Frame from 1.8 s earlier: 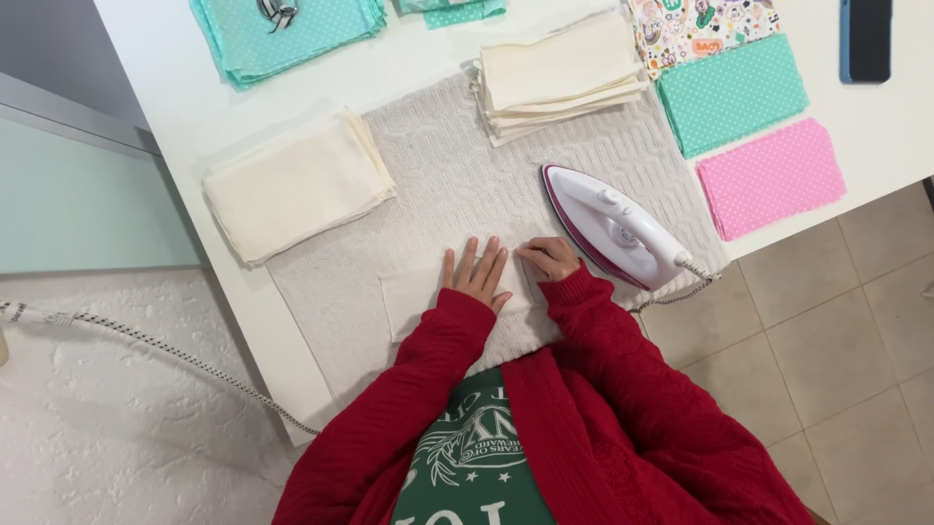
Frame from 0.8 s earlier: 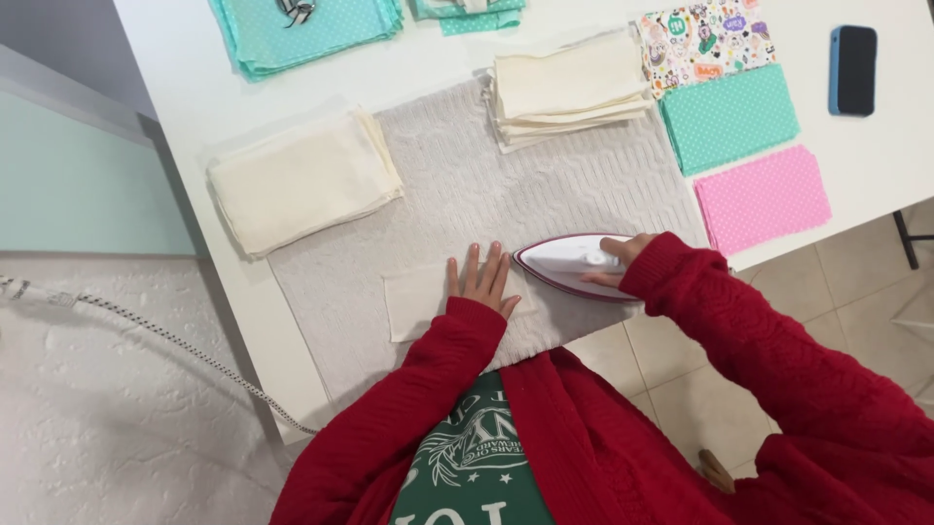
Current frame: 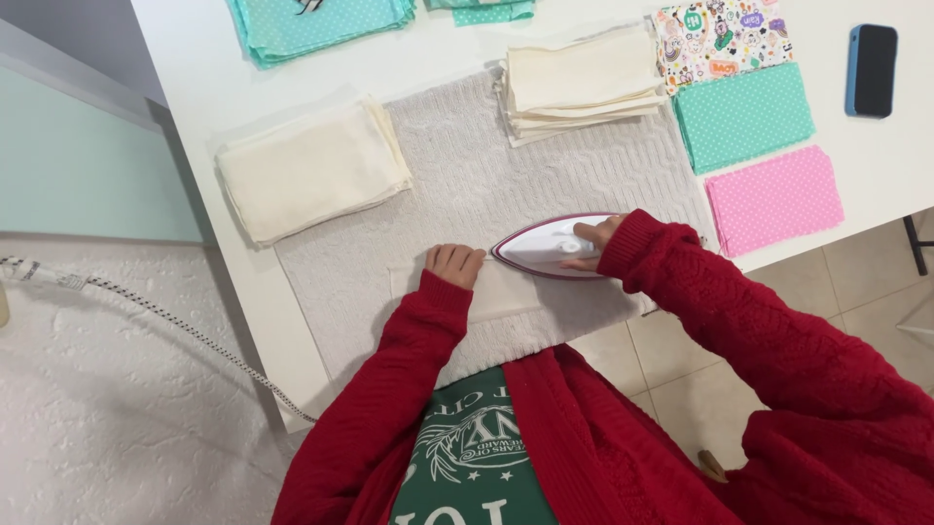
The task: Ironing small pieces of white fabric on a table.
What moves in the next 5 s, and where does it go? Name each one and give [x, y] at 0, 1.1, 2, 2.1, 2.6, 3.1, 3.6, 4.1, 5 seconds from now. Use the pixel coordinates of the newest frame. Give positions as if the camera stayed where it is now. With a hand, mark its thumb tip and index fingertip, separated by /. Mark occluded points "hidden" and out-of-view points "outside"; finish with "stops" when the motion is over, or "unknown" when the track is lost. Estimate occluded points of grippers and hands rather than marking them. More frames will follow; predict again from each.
white and magenta iron: [563, 246] [509, 243] [490, 247] stops
left hand: [481, 255]/[483, 257] [400, 272]/[402, 273] [383, 277]/[397, 273] [381, 279]/[397, 273] [377, 279]/[398, 272] stops
right hand: [566, 262]/[585, 240] [516, 259]/[534, 233] [498, 263]/[514, 236] stops

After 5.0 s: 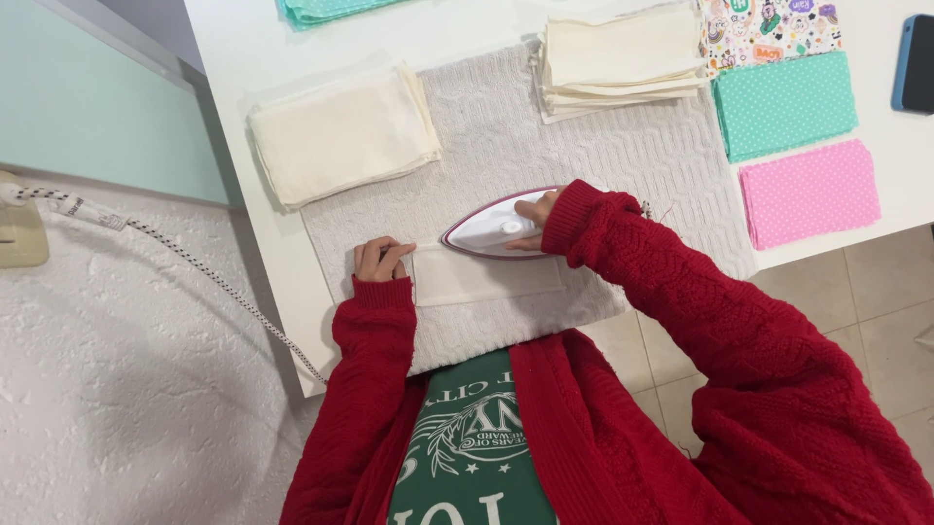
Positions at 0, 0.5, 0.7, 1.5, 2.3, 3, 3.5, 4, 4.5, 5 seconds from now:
white and magenta iron: [508, 226] [508, 225] [508, 225] [509, 226] [494, 228] [439, 239] [425, 244] [419, 241] [427, 247] [426, 244]
left hand: [391, 253]/[414, 247] [391, 254]/[413, 248] [391, 255]/[413, 247] [391, 254]/[413, 248] [387, 252]/[407, 245] [361, 269]/[375, 285] [372, 276]/[374, 294] [373, 278]/[372, 296] [374, 281]/[377, 294] [375, 273]/[374, 291]
right hand: [514, 244]/[530, 217] [513, 244]/[529, 217] [513, 244]/[528, 217] [513, 244]/[528, 216] [498, 247]/[517, 219] [435, 255]/[459, 232] [422, 259]/[448, 233] [417, 259]/[442, 232] [427, 260]/[448, 230] [425, 258]/[450, 233]

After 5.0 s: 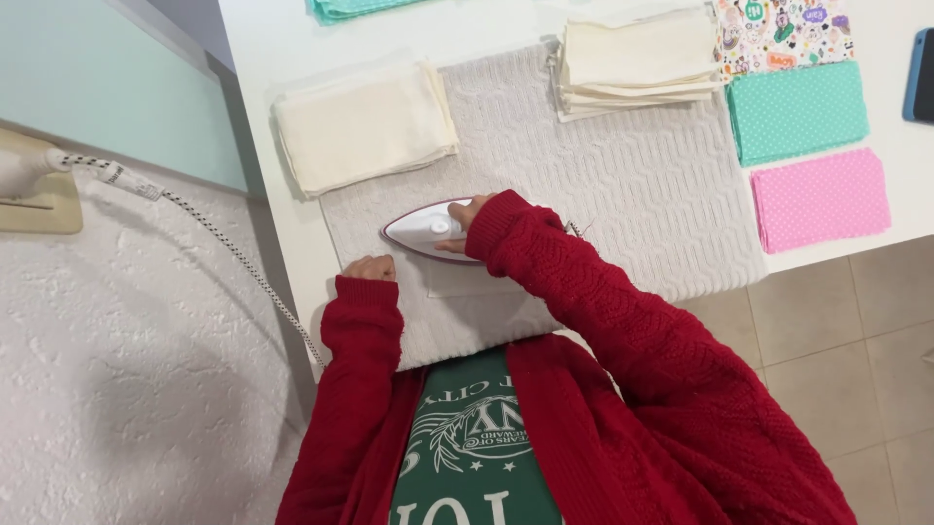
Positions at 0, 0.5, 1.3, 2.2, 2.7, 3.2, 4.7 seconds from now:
white and magenta iron: [441, 230] [440, 231] [441, 232] [441, 233] [441, 231] [462, 227] [485, 275]
left hand: [388, 261]/[386, 279] [390, 260]/[386, 278] [387, 262]/[385, 283] [386, 261]/[386, 282] [386, 261]/[386, 282] [387, 264]/[387, 282] [416, 266]/[422, 248]
right hand: [439, 244]/[464, 221] [437, 245]/[463, 220] [438, 247]/[463, 223] [437, 247]/[463, 223] [437, 247]/[462, 221] [456, 236]/[484, 220] [478, 279]/[503, 266]

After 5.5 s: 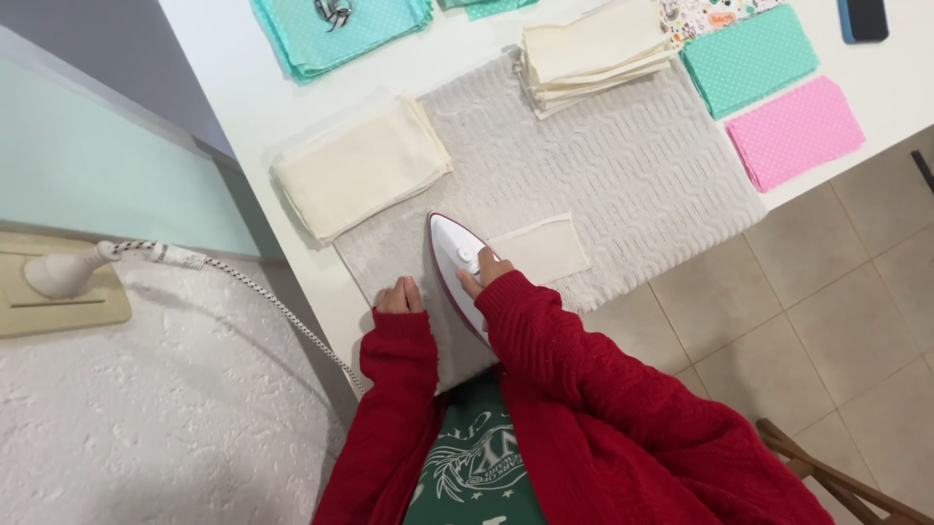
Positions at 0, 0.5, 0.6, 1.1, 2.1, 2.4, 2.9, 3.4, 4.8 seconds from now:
white and magenta iron: [466, 273] [458, 271] [458, 269] [450, 265] [448, 264] [447, 264] [448, 264] [449, 263] [579, 223]
left hand: [408, 278]/[416, 306] [412, 278]/[417, 306] [415, 278]/[417, 306] [420, 285]/[417, 313] [413, 287]/[413, 311] [414, 286]/[413, 310] [414, 286]/[413, 309] [414, 285]/[413, 308] [496, 291]/[473, 250]
right hand: [453, 273]/[477, 266] [449, 272]/[472, 267] [449, 273]/[472, 268] [443, 272]/[468, 260] [444, 274]/[467, 267] [443, 273]/[467, 269] [443, 273]/[467, 268] [443, 273]/[467, 268] [574, 211]/[601, 210]

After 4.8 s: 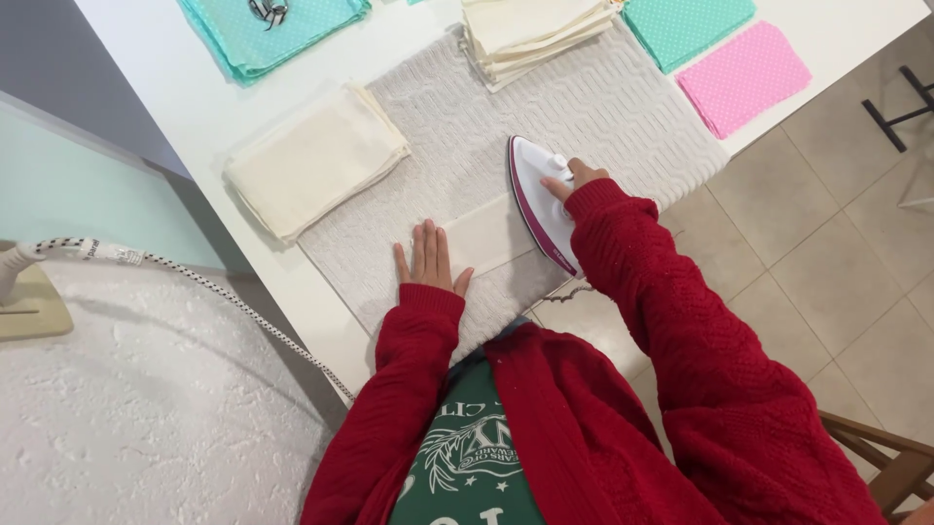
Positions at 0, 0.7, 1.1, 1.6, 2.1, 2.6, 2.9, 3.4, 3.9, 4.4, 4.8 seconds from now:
white and magenta iron: [547, 198] [608, 167] [608, 140] [608, 140] [608, 140] [608, 140] [608, 140] [606, 118] [677, 106] [638, 136] [568, 157]
white fabric piece: [486, 238] [486, 238] [497, 218] [483, 92] outside outside stops
left hand: [470, 267]/[441, 229] [440, 243]/[425, 224] [443, 232]/[434, 225] [435, 105]/[412, 87] outside [363, 55]/[346, 57] [358, 60]/[352, 64] [366, 11]/outside outside [471, 157]/[452, 149] [475, 147]/[463, 125]
right hand: [537, 177]/[563, 174] [600, 139]/[625, 130] [508, 173]/[497, 145] [530, 74]/[520, 60] outside [599, 36]/[597, 8] [618, 59]/[619, 35] [614, 59]/[625, 69] [702, 46]/[707, 60] [654, 96]/[665, 95] [573, 118]/[590, 122]

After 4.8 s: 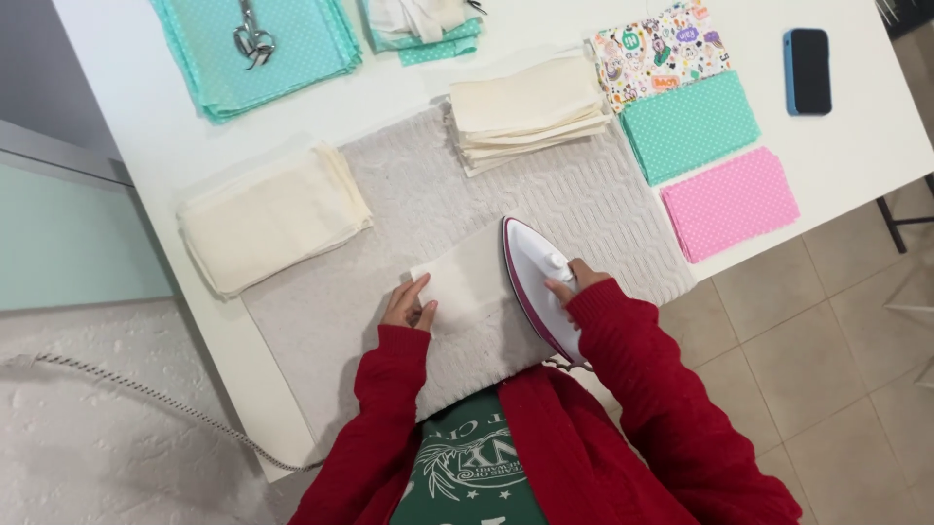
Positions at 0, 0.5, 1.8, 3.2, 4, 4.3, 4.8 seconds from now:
white and magenta iron: [544, 286] [545, 263] [455, 294] [641, 215] stops
white fabric piece: [470, 280] [470, 280] [470, 280] [486, 266] [472, 317] [465, 300] [464, 300]
left hand: [435, 305]/[427, 277] [429, 308]/[410, 272] [395, 309]/[401, 305] [429, 282]/[417, 275] [403, 307]/[396, 291] [404, 296]/[401, 285] [428, 288]/[424, 291]
right hand: [547, 278]/[567, 276] [539, 252]/[562, 255] [446, 295]/[472, 291] [538, 221]/[543, 200] [536, 261]/[538, 254] [516, 251]/[513, 242] [490, 277]/[485, 270]

